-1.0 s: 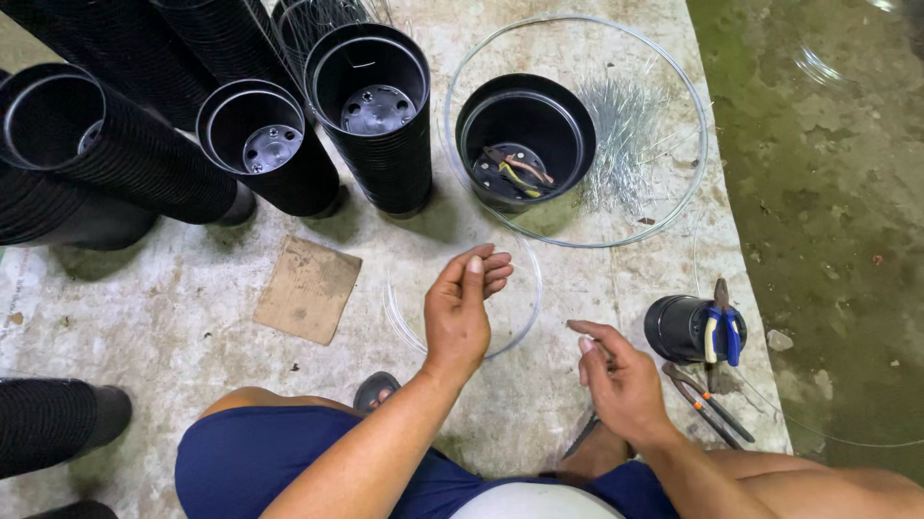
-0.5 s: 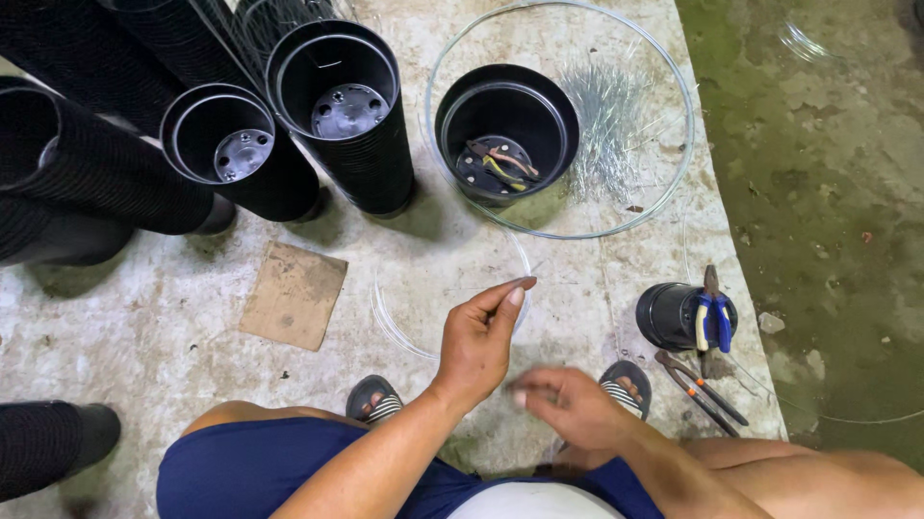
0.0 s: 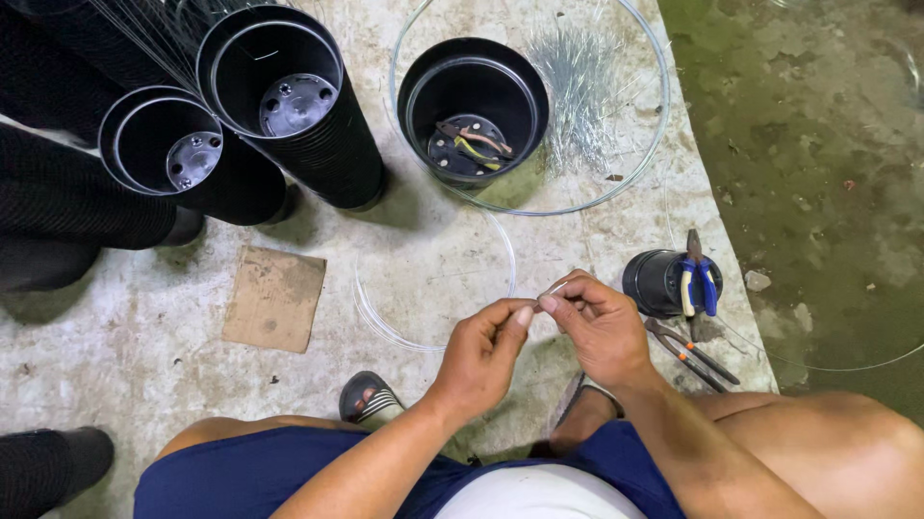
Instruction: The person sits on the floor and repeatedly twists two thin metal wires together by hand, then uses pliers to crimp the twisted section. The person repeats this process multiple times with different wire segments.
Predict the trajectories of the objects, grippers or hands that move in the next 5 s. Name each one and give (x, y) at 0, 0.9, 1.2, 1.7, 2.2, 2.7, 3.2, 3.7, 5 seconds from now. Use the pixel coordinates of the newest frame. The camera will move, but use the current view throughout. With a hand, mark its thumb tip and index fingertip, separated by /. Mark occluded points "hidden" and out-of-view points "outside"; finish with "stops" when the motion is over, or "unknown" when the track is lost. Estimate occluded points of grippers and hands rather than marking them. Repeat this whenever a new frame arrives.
pair of thin metal wires: (536, 304) (533, 307) (481, 310) (485, 330) (466, 333) (465, 326) (473, 306) (546, 329) (539, 332)
left hand: (530, 315)/(545, 312) (523, 308)/(537, 315) (476, 272)/(490, 276) (469, 266)/(485, 273) (370, 269)/(384, 278) (337, 267)/(351, 280) (383, 250)/(384, 229) (545, 336)/(538, 314) (536, 334)/(533, 333)
right hand: (545, 306)/(546, 306) (546, 315)/(557, 282) (497, 375)/(496, 347) (504, 361)/(501, 357) (571, 347)/(573, 340) (586, 350)/(595, 340) (575, 318)/(575, 316) (556, 330)/(555, 325) (549, 336)/(544, 334)

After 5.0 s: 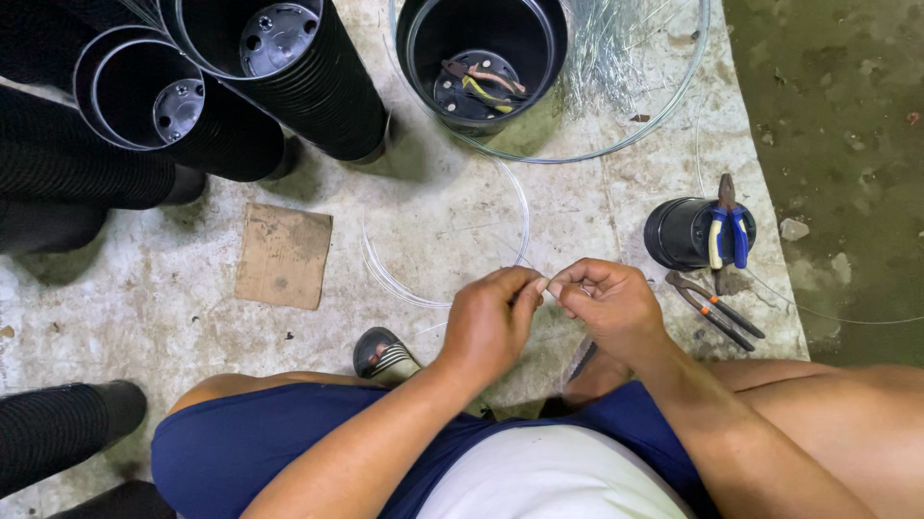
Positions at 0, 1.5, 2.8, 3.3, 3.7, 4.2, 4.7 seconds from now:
pair of thin metal wires: (546, 285) (551, 307) (552, 311) (559, 288) (571, 288) (584, 292) (559, 243)
left hand: (539, 288)/(537, 287) (550, 304)/(543, 328) (550, 311)/(545, 333) (549, 294)/(559, 263) (554, 295)/(555, 284) (562, 304)/(573, 295) (524, 247)/(531, 236)
right hand: (558, 290)/(554, 288) (564, 326)/(565, 308) (561, 329)/(566, 314) (572, 295)/(574, 285) (589, 289)/(587, 291) (615, 279)/(607, 288) (623, 242)/(613, 223)

